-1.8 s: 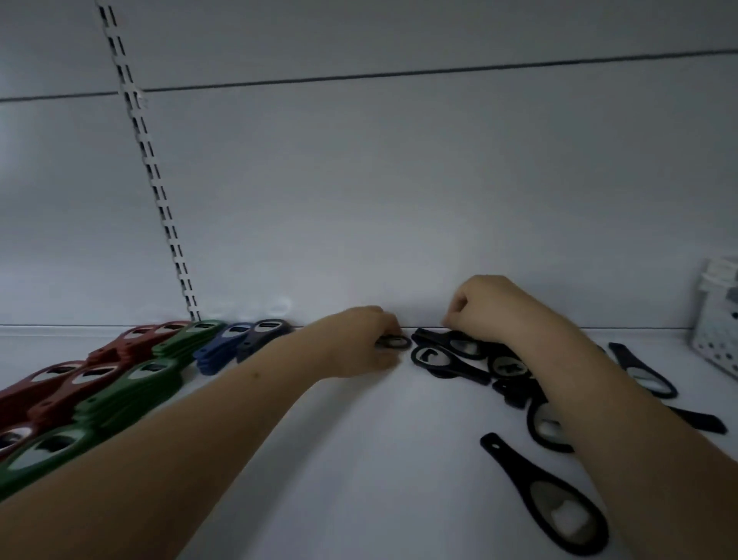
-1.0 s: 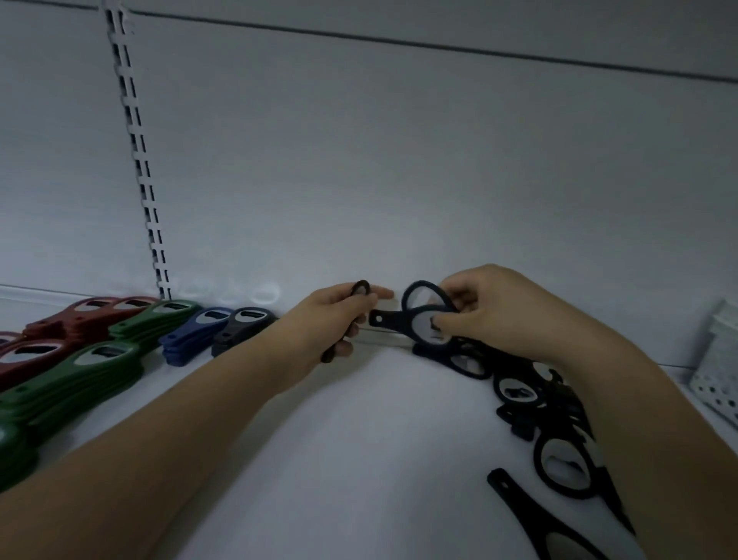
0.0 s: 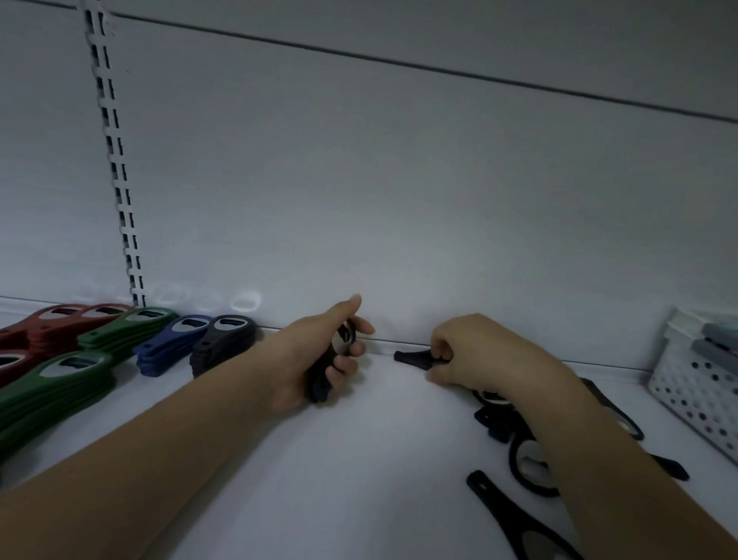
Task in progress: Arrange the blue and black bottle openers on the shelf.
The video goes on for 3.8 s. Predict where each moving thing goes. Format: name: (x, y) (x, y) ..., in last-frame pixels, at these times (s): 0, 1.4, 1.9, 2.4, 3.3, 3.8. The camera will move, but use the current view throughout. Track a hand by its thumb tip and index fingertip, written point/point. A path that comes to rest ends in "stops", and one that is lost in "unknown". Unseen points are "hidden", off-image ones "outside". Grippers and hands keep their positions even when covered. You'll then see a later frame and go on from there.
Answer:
stack of black bottle openers: (331, 360) (345, 372) (336, 376) (339, 378) (347, 370) (362, 370)
black bottle opener: (492, 396) (492, 396) (492, 396) (492, 396) (462, 387) (445, 382)
left hand: (366, 304)/(369, 333) (375, 362)/(402, 337) (369, 362)/(402, 345) (380, 346)/(394, 352) (393, 341)/(401, 332) (392, 354)/(401, 320)
right hand: (430, 372)/(438, 362) (453, 348)/(480, 350) (442, 347)/(474, 351) (458, 339)/(467, 343) (447, 365)/(452, 342) (429, 393)/(423, 366)

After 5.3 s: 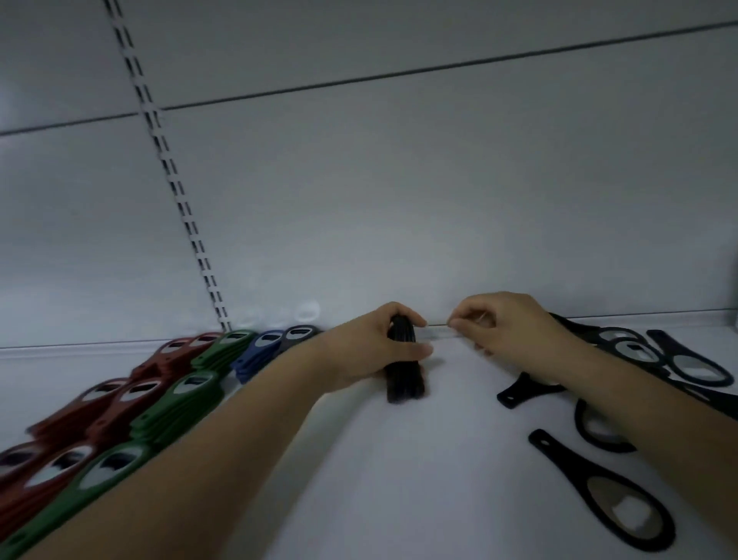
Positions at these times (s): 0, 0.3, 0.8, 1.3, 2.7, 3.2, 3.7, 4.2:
stack of black bottle openers: (402, 359) (317, 387) (311, 424) (384, 366) (249, 426) (256, 414) stops
black bottle opener: (527, 390) (527, 390) (526, 396) (398, 341) hidden hidden hidden hidden
left hand: (433, 349)/(427, 330) (356, 395)/(353, 355) (356, 429)/(352, 386) (385, 338)/(398, 352) (284, 421)/(252, 405) (320, 390)/(266, 394) (271, 435)/(239, 421) (282, 416)/(247, 410)
right hand: (450, 321)/(449, 328) (445, 339)/(446, 350) (515, 416)/(497, 391) (407, 341)/(426, 337) (402, 367)/(397, 387) (404, 369)/(399, 388) (406, 368)/(404, 390) (414, 367)/(409, 384)

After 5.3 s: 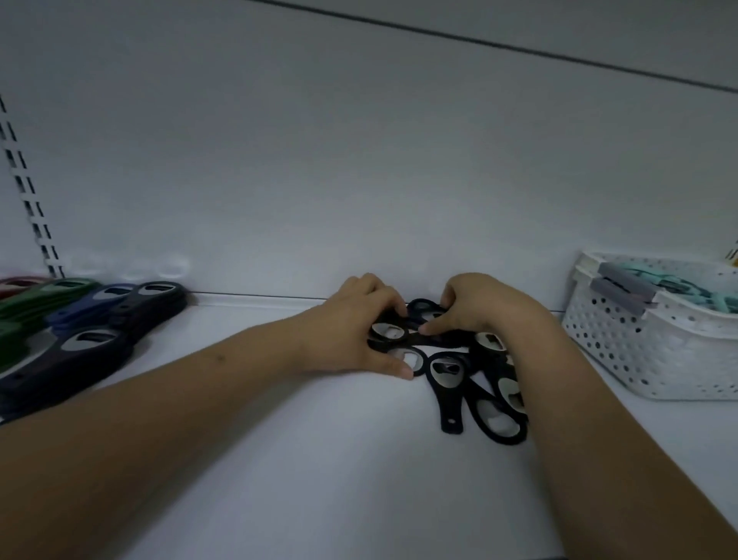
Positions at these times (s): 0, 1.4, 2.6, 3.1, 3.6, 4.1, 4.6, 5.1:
stack of black bottle openers: (387, 333) (377, 333) (333, 294) (340, 295) (316, 305) (280, 340) (311, 331) (318, 294)
black bottle opener: (424, 311) (414, 310) (420, 275) (399, 283) hidden hidden hidden hidden
black bottle opener: (404, 361) (348, 357) (287, 375) (287, 375) (287, 375) (280, 378) hidden hidden
black bottle opener: (447, 387) (447, 387) (447, 387) (447, 387) (447, 387) (431, 382) (346, 322) hidden
left hand: (413, 370)/(411, 315) (390, 339)/(385, 319) (360, 297)/(362, 297) (370, 273)/(375, 285) (363, 315)/(365, 307) (303, 394)/(317, 365) (364, 278)/(378, 330) (346, 297)/(354, 258)
right hand: (417, 330)/(447, 310) (416, 290)/(429, 293) (430, 261)/(422, 250) (415, 271)/(410, 259) (401, 286)/(413, 299) (400, 360)/(411, 348) (381, 295)/(379, 290) (388, 284)/(384, 295)

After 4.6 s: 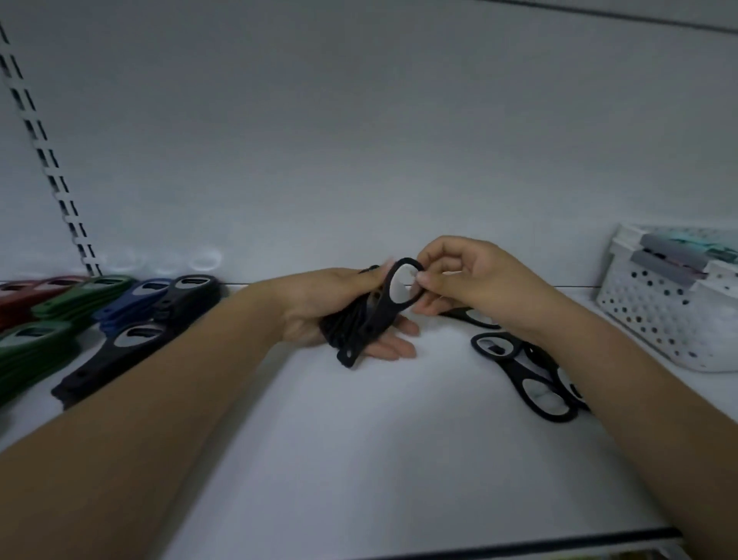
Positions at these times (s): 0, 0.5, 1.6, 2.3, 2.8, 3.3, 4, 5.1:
stack of black bottle openers: (352, 318) (355, 281) outside (33, 470) (20, 469) (41, 446) stops
stack of black bottle openers: hidden hidden hidden hidden hidden (521, 357) (486, 327) (408, 272)
black bottle opener: hidden hidden hidden hidden hidden hidden (556, 317) (424, 245)
left hand: (402, 262)/(415, 314) (383, 282)/(387, 242) (40, 511)/outside (88, 462)/(8, 427) (107, 424)/outside (534, 420)/(515, 358) (523, 356)/(508, 309) (445, 257)/(429, 280)
right hand: (419, 278)/(416, 274) (422, 267)/(419, 278) (183, 346)/(184, 351) (224, 344)/(213, 325) (225, 343)/(217, 325) (487, 244)/(485, 231) (526, 342)/(537, 324) (483, 247)/(474, 248)

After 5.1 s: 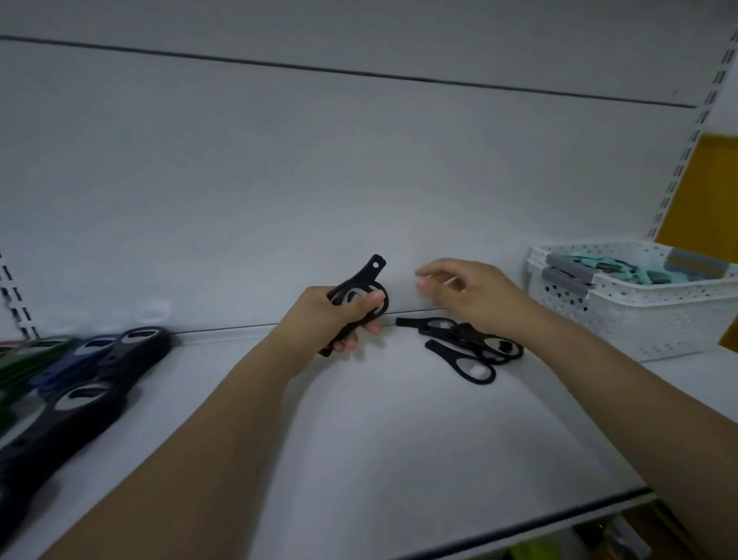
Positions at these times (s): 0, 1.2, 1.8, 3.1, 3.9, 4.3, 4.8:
stack of black bottle openers: (353, 306) (371, 329) (357, 295) (369, 291) (375, 309) (364, 321) (376, 327)
black bottle opener: (429, 326) (425, 325) (404, 343) hidden hidden hidden hidden
black bottle opener: hidden (457, 340) (457, 340) (415, 331) hidden hidden hidden
black bottle opener: hidden hidden hidden (472, 362) (473, 361) (441, 292) (385, 307)
black bottle opener: (494, 345) (494, 345) (494, 345) (494, 345) (474, 310) (465, 294) (415, 286)
left hand: (383, 290)/(373, 311) (388, 303)/(399, 309) (375, 279)/(380, 301) (387, 294)/(376, 288) (411, 290)/(395, 291) (381, 279)/(388, 291) (402, 296)/(402, 300)
right hand: (415, 279)/(411, 279) (428, 341)/(444, 318) (420, 347)/(421, 339) (402, 341)/(412, 328) (472, 385)/(467, 355) (434, 291)/(440, 296) (400, 251)/(402, 285)

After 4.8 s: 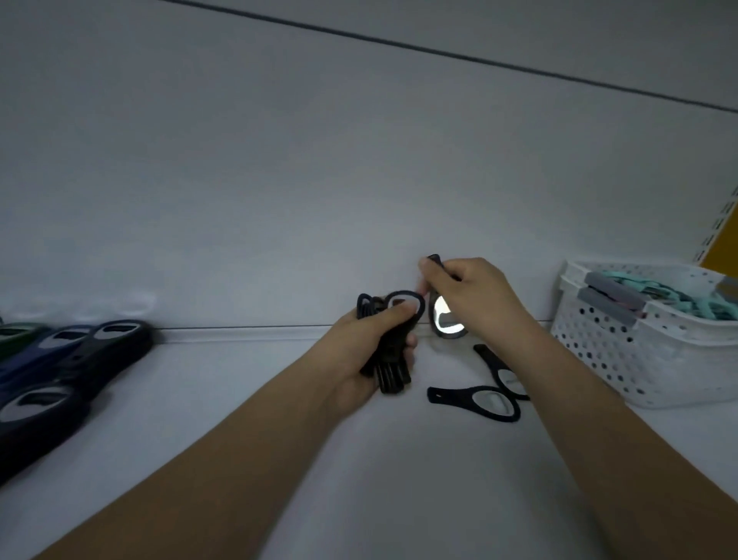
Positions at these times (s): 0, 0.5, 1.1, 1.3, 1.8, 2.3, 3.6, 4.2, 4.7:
stack of black bottle openers: (386, 341) (375, 346) (404, 334) (403, 340) (312, 346) (186, 383) (156, 388) (185, 370) (210, 373)
left hand: (419, 307)/(418, 311) (396, 295)/(399, 308) (432, 343)/(413, 317) (433, 342)/(410, 314) (349, 349)/(329, 320) (230, 386)/(189, 359) (174, 429)/(121, 386) (195, 393)/(144, 380) (200, 395)/(178, 375)
right hand: (420, 256)/(420, 295) (447, 223)/(410, 277) (424, 261)/(415, 284) (394, 309)/(397, 297) (388, 297)/(377, 315) (307, 363)/(305, 358) (185, 397)/(166, 352) (201, 403)/(183, 365) (202, 411)/(208, 359)

